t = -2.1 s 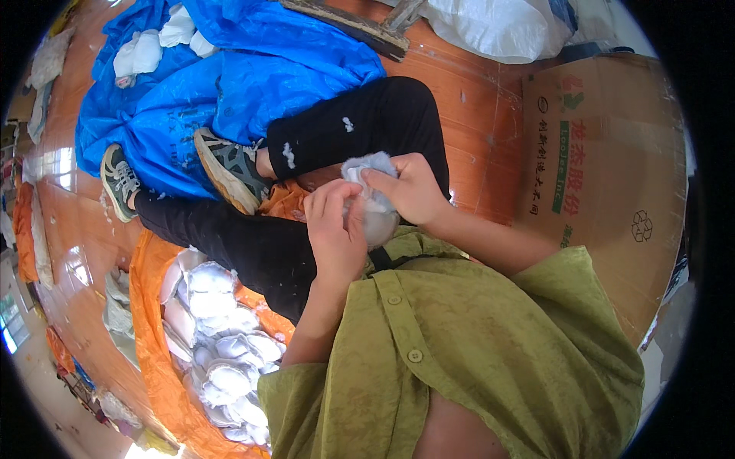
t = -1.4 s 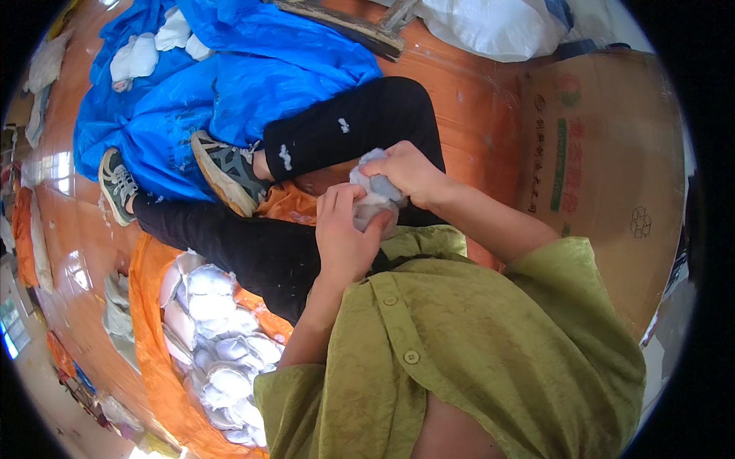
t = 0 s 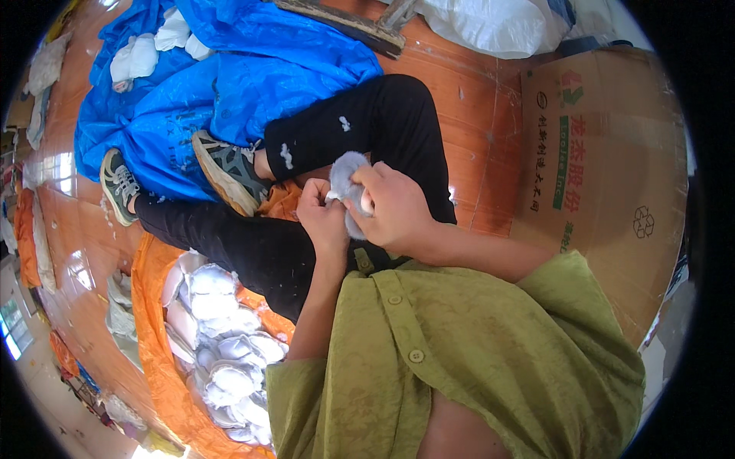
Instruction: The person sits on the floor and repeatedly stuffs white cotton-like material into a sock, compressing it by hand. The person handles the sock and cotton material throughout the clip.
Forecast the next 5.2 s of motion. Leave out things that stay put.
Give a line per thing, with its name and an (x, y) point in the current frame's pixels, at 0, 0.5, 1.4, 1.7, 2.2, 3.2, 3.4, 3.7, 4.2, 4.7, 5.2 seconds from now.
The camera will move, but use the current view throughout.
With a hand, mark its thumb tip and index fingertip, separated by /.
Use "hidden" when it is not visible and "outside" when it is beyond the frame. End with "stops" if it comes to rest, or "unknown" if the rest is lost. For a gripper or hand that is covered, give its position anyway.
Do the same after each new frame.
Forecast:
white fabric sock piece with grey fluffy lining: (350, 190) (370, 178) (339, 173) (362, 167) (345, 172) (345, 158) (347, 158) (342, 151) (336, 156) (339, 167) (344, 154)
left hand: (339, 194)/(333, 197) (357, 207)/(346, 175) (321, 175)/(309, 179) (343, 175)/(328, 173) (322, 168)/(315, 176) (317, 157)/(312, 171) (321, 156)/(314, 158) (329, 169)/(311, 142) (320, 158)/(297, 150) (319, 168)/(303, 152) (321, 154)/(307, 145)
right hand: (351, 202)/(361, 184) (372, 145)/(374, 154) (343, 183)/(357, 169) (374, 145)/(377, 152) (353, 171)/(365, 168) (357, 152)/(365, 154) (364, 144)/(367, 149) (369, 132)/(369, 137) (354, 160)/(365, 152) (354, 181)/(370, 166) (358, 174)/(372, 156)

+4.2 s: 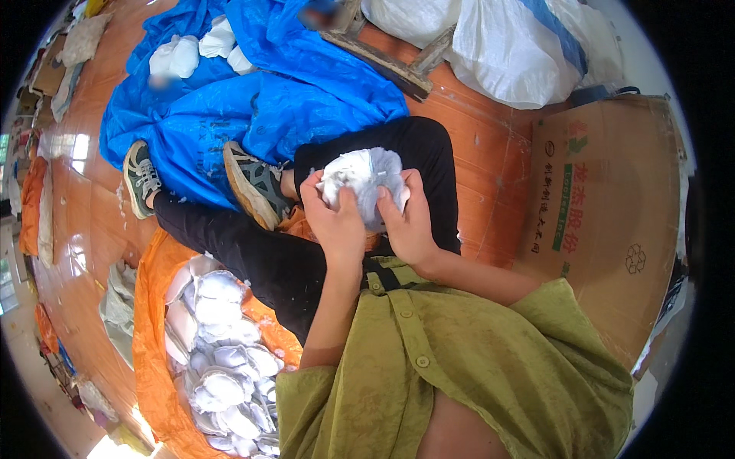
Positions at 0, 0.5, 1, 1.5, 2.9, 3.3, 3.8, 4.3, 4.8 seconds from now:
white fabric sock piece with grey fluffy lining: (363, 185) (365, 195) (369, 185) (354, 199) (362, 215) (352, 193) (350, 200) (364, 213) (367, 210)
left hand: (348, 185)/(328, 175) (346, 194)/(333, 178) (348, 182)/(335, 172) (310, 186)/(309, 191) (339, 198)/(322, 202) (324, 206)/(307, 192) (342, 191)/(309, 187) (334, 198)/(332, 192) (332, 206)/(335, 175)
right hand: (379, 190)/(389, 184) (378, 209)/(393, 197) (381, 204)/(395, 189) (378, 225)/(388, 202) (386, 176)/(377, 187) (376, 178)/(382, 184) (368, 225)/(367, 183) (379, 219)/(377, 197) (377, 220)/(379, 185)

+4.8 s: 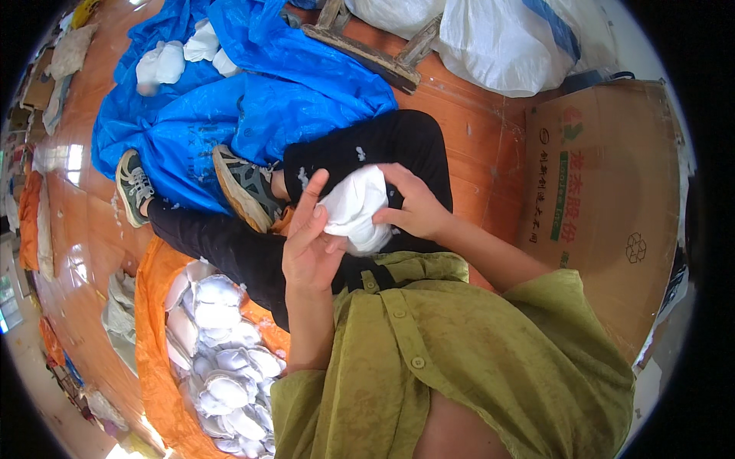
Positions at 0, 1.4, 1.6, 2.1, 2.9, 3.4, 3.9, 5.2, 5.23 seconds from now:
white fabric sock piece with grey fluffy lining: (357, 209) (366, 178) (366, 187) (393, 181) (344, 211) (339, 223) (340, 196) (183, 31) (183, 31)
white fabric sock piece with grey fluffy lining: (217, 304) (217, 304) (217, 304) (217, 304) (217, 304) (217, 304) (217, 304) (210, 289) (217, 288)
left hand: (321, 207)/(324, 174) (342, 205)/(336, 201) (346, 206)/(343, 211) (379, 224)/(372, 245) (331, 205)/(323, 187) (314, 196)/(317, 195) (317, 190)/(306, 179) (192, 273)/(181, 287) (201, 285)/(190, 303)
right hand: (369, 218)/(369, 182) (373, 159)/(366, 159) (370, 173)/(359, 170) (403, 131)/(390, 138) (367, 213)/(366, 199) (357, 251)/(349, 219) (357, 220)/(350, 212) (399, 195)/(399, 203) (402, 193)/(402, 200)

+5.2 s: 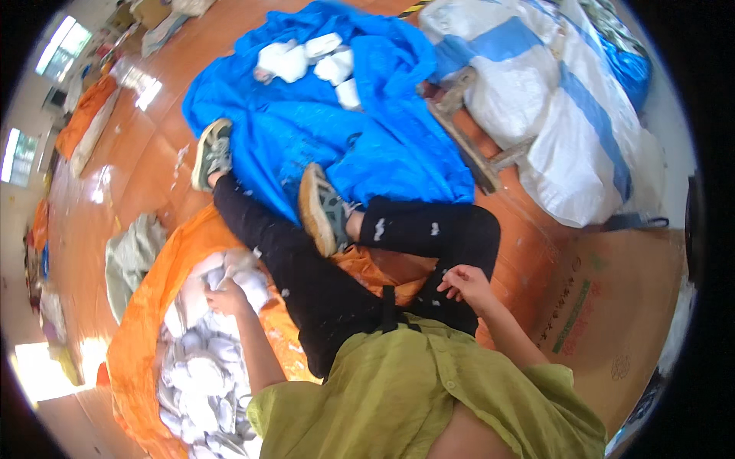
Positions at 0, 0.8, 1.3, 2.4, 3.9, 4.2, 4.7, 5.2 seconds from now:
white fabric sock piece with grey fluffy lining: (241, 287) (232, 291) (410, 262) (411, 263) (382, 266) (400, 267) (421, 251) (435, 271)
left hand: (226, 277)/(206, 287) (229, 295)/(223, 294) (380, 313)/(396, 307) (373, 261)/(381, 251) (407, 274)/(387, 241) (374, 255)/(381, 244) (429, 275)/(427, 261) (423, 288)/(413, 273)
right hand: (449, 274)/(445, 280) (428, 278)/(425, 285) (432, 249)/(419, 236) (445, 270)/(438, 272) (429, 278)/(428, 286) (427, 278)/(428, 274) (467, 236)/(439, 242) (469, 235)/(440, 233)

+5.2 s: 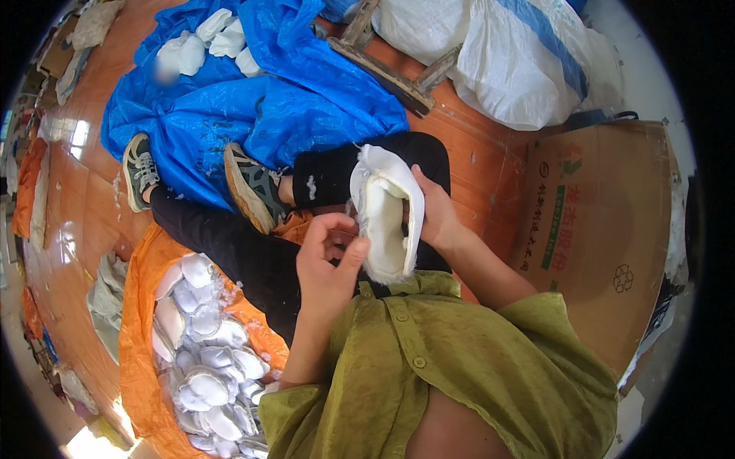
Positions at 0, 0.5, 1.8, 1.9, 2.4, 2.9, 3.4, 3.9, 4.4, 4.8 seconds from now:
white fabric sock piece with grey fluffy lining: (386, 212) (380, 207) (346, 207) (344, 206) (367, 208) (370, 210) (376, 223) (367, 209) (381, 222) (381, 212)
left hand: (364, 238)/(349, 224) (351, 225)/(358, 222) (304, 217)/(309, 200) (303, 217)/(307, 201) (328, 218)/(302, 208) (372, 234)/(357, 220) (379, 225)/(372, 227) (380, 228)/(376, 226) (381, 238)/(370, 223) (376, 227)/(376, 205)
right hand: (414, 165)/(380, 170) (421, 165)/(399, 172) (390, 214)/(373, 202) (387, 216)/(377, 209) (382, 213)/(389, 215) (384, 230)/(387, 229) (383, 231)/(390, 231) (376, 234)/(387, 235) (387, 231)/(397, 237) (387, 234)/(398, 240)

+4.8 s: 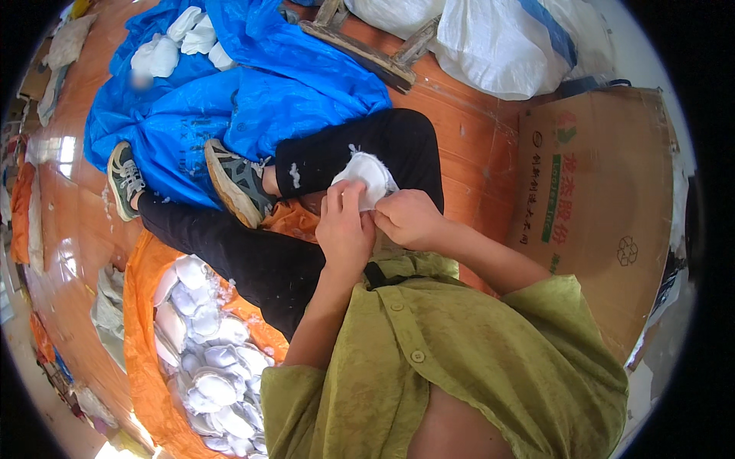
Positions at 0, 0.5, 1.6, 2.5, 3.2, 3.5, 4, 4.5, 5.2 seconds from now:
white fabric sock piece with grey fluffy lining: (367, 195) (377, 224) (367, 220) (367, 218) (382, 228) (388, 253) (389, 264) (388, 258) (391, 251)
left hand: (364, 211)/(360, 189) (359, 214)/(365, 201) (370, 229)/(362, 225) (366, 218)/(347, 192) (373, 235)/(364, 225) (376, 245)/(377, 232) (391, 255)/(387, 255) (386, 233)/(397, 235) (384, 245)/(382, 229)
right hand: (376, 217)/(388, 222) (385, 231)/(398, 232) (385, 230)/(395, 227) (377, 245)/(386, 241) (387, 228)/(389, 211) (395, 250)/(393, 241) (393, 258)/(393, 244) (400, 243)/(394, 222) (390, 243)/(404, 240)

